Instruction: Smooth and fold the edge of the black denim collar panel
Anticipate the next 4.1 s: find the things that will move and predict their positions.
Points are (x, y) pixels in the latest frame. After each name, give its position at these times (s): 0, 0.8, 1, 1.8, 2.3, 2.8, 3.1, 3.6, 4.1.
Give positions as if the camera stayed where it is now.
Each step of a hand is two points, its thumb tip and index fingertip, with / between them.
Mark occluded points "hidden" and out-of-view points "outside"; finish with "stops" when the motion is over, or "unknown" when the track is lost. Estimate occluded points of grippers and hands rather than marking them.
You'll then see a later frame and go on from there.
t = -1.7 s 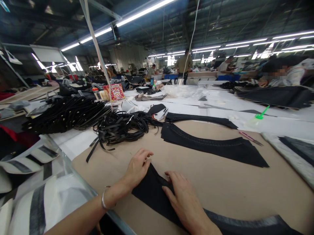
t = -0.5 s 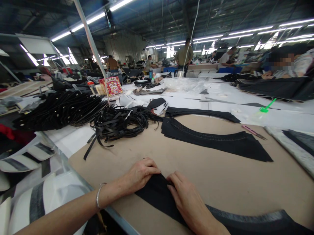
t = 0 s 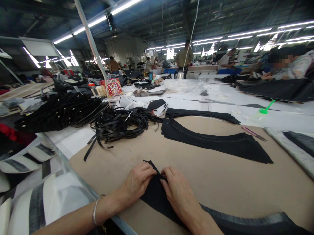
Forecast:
black denim collar panel: (190, 213) (185, 213) (185, 212) (181, 214) (178, 217) (178, 217) (178, 220) stops
left hand: (152, 174)/(159, 175) (149, 181)/(160, 179) (148, 176)/(156, 177) (151, 178)/(152, 170) (150, 177)/(147, 177) (149, 180)/(145, 183) (150, 182)/(147, 184) (152, 182)/(148, 183) (149, 182)/(146, 184)
right hand: (164, 180)/(161, 179) (162, 177)/(159, 173) (163, 179)/(159, 173) (160, 180)/(159, 181) (158, 177)/(152, 178) (160, 178)/(153, 183) (160, 179)/(156, 189) (162, 177)/(159, 186) (160, 176)/(157, 185)

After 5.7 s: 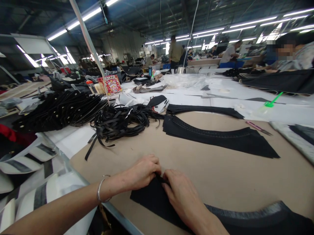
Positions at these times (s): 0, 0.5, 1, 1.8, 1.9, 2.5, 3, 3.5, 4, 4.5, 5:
black denim collar panel: (189, 213) (189, 213) (191, 215) (192, 217) (192, 218) (196, 219) (203, 226) (200, 229) (202, 230) (204, 233) outside
left hand: (155, 173)/(160, 179) (155, 174)/(162, 180) (154, 177)/(164, 181) (155, 187)/(167, 183) (156, 187)/(170, 185) (161, 191)/(175, 191) (168, 205)/(183, 201) (176, 201)/(187, 206) (176, 211)/(192, 212) (176, 216)/(192, 213) (187, 223)/(203, 220)
right hand: (167, 184)/(163, 182) (170, 186)/(162, 185) (173, 190)/(165, 191) (177, 194)/(170, 197) (178, 195)/(171, 198) (186, 202)/(180, 205) (189, 212)/(186, 209) (192, 213)/(189, 212) (199, 215)/(195, 219) (217, 227)/(207, 232) (210, 229)/(201, 231)

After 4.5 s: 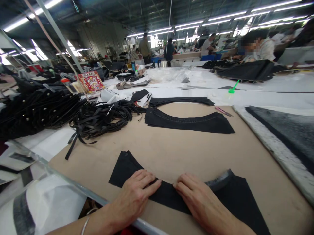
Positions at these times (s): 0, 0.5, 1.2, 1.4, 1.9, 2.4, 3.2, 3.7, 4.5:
black denim collar panel: (171, 196) (170, 198) (178, 203) (176, 203) (172, 204) (171, 204) (166, 200) stops
left hand: (149, 188)/(163, 184) (158, 191)/(170, 187) (159, 194)/(176, 191) (157, 189)/(172, 190) (164, 197)/(179, 193) (168, 197)/(183, 196) (185, 209)/(201, 202) (185, 209)/(205, 204) (204, 207)/(219, 215)
right hand: (181, 189)/(174, 195) (177, 192)/(170, 195) (194, 199)/(190, 204) (193, 201)/(187, 205) (186, 200)/(180, 202) (199, 206)/(197, 208) (214, 211)/(211, 213) (219, 211)/(216, 216) (225, 212)/(224, 211)

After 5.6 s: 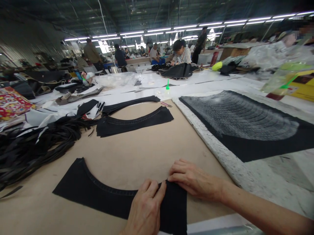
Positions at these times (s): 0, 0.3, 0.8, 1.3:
right hand: (175, 180)/(170, 185) (178, 180)/(170, 183) (187, 179)/(172, 180) (188, 185)/(170, 178)

